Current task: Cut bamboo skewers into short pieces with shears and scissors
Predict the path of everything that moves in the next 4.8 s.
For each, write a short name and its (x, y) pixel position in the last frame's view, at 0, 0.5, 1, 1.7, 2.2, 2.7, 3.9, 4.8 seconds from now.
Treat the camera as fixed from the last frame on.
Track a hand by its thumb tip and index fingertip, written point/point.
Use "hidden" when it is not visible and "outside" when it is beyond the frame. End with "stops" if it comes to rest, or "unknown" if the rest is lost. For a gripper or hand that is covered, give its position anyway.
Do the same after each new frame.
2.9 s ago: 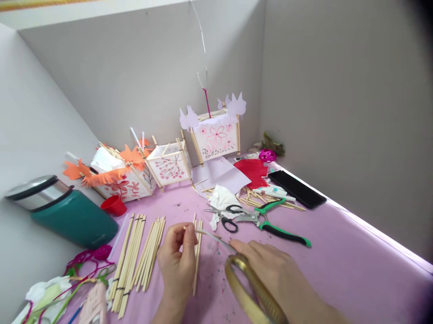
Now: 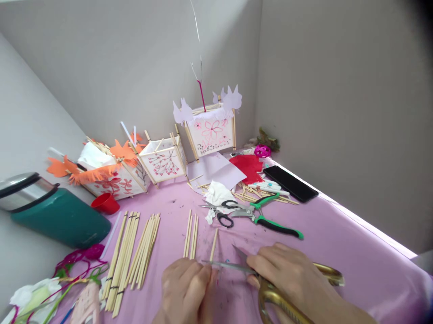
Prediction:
large gold-handled scissors: (262, 277) (258, 271) (250, 258) (252, 264) (248, 259) (243, 272) (244, 256) (244, 255)
short bamboo skewer: (212, 254) (206, 250) (203, 244) (202, 246) (200, 244) (199, 242) hidden (199, 240)
left hand: (207, 271)/(216, 281) (204, 256)/(206, 266) (194, 258)/(199, 250) (196, 259)/(197, 260) (195, 255)/(194, 255) (190, 251)/(187, 253) unknown
right hand: (265, 279)/(256, 282) (262, 277)/(248, 268) (260, 260)/(244, 260) (256, 271)/(243, 266) (256, 268)/(242, 265) (248, 274)/(239, 272) (251, 264)/(239, 262) (256, 258)/(241, 256)

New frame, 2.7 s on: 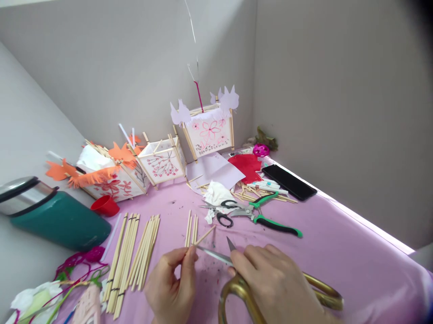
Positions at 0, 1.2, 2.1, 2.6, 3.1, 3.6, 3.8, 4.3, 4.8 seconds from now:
large gold-handled scissors: (242, 272) (243, 256) (243, 255) (250, 236) (230, 236) (232, 236) (236, 229) (235, 232) (238, 221)
short bamboo skewer: (198, 242) hidden (198, 240) (200, 249) (199, 227) (203, 228) (206, 231) (204, 230) (207, 235)
right hand: (247, 273)/(237, 271) (250, 264)/(238, 261) (254, 258)/(240, 255) (248, 234)/(240, 237) (221, 226)/(218, 220) (228, 225)/(222, 221) (231, 223)/(225, 219) (231, 224)/(226, 218) (234, 212)/(232, 206)

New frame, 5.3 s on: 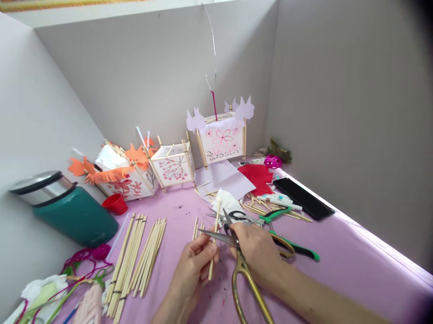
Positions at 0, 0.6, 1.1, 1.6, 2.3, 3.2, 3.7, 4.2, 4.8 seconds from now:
large gold-handled scissors: (240, 252) (242, 247) (244, 235) (241, 245) (241, 248) (246, 234) (243, 242) (243, 244) (242, 246)
left hand: (219, 241)/(221, 236) (220, 245)/(219, 234) (220, 244)/(220, 229) (221, 243)/(220, 229) (222, 245)/(222, 232) (223, 245)/(224, 228) (223, 244)/(220, 225) (223, 251)/(224, 229) (222, 252)/(225, 231)
right hand: (238, 242)/(234, 237) (238, 233)/(235, 230) (243, 224)/(240, 220) (237, 233)/(235, 229) (236, 238)/(236, 231) (243, 226)/(242, 221) (238, 235)/(236, 227) stops

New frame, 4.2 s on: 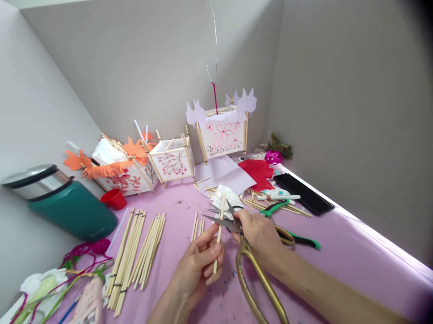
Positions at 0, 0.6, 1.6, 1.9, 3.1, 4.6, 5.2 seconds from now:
large gold-handled scissors: (244, 238) (242, 240) (251, 226) (246, 237) (246, 232) (244, 255) (243, 249)
short bamboo skewer: (219, 234) (219, 234) (214, 228) (212, 225) (215, 232) (207, 222) (210, 220)
left hand: (223, 245)/(224, 224) (223, 246)/(226, 226) (218, 235)/(219, 218) (217, 233)/(216, 222) (219, 241)/(223, 226) (209, 229)/(213, 217) (208, 229)/(212, 222)
right hand: (238, 228)/(237, 222) (238, 229)/(237, 224) (246, 218)/(244, 210) (241, 230)/(236, 220) (243, 220)/(243, 215) (234, 241)/(229, 237) (238, 234)/(234, 230)

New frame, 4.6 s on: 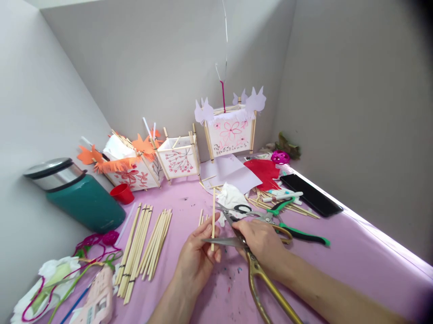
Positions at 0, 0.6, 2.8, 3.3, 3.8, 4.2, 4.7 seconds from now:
large gold-handled scissors: (250, 253) (249, 247) (252, 234) (253, 234) (265, 213) (263, 240) (253, 222)
short bamboo skewer: (214, 219) (217, 217) (209, 218) (208, 217) (207, 215) (205, 216) (204, 214)
crumpled white tissue: (232, 196) (232, 196) (232, 196) (232, 196) (231, 164) (236, 190) (236, 190)
left hand: (216, 226)/(219, 214) (215, 225)/(219, 218) (210, 226)/(212, 215) (212, 227)/(213, 213) (208, 226)/(210, 214) (208, 224)/(208, 214) (207, 226)/(207, 210)
right hand: (240, 238)/(235, 234) (243, 232)/(240, 228) (259, 240)/(254, 228) (263, 247)/(250, 224) (268, 221)/(257, 214) (275, 245)/(259, 247) (248, 219)/(237, 214)

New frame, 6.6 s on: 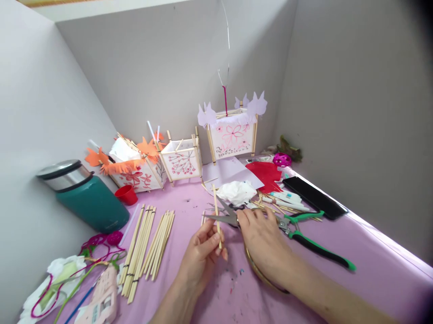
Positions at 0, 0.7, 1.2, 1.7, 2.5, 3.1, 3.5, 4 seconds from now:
large gold-handled scissors: (244, 226) (249, 211) (246, 221) (240, 229) (242, 228) (241, 230) (244, 228) (254, 211)
short bamboo skewer: (217, 217) (227, 227) (220, 233) (214, 249) (211, 253) (202, 256) (206, 249) (216, 234)
left hand: (224, 233)/(222, 212) (231, 242)/(230, 215) (223, 226)/(225, 215) (218, 226)/(214, 212) (216, 229)/(215, 215) (213, 224)/(215, 218) (214, 221)/(219, 216) (222, 231)/(226, 222)
right hand: (249, 226)/(238, 219) (249, 212)/(243, 204) (247, 219)/(239, 214) (244, 227)/(232, 218) (246, 227)/(231, 215) (249, 229)/(231, 217) (247, 226)/(232, 215) (257, 211)/(248, 202)

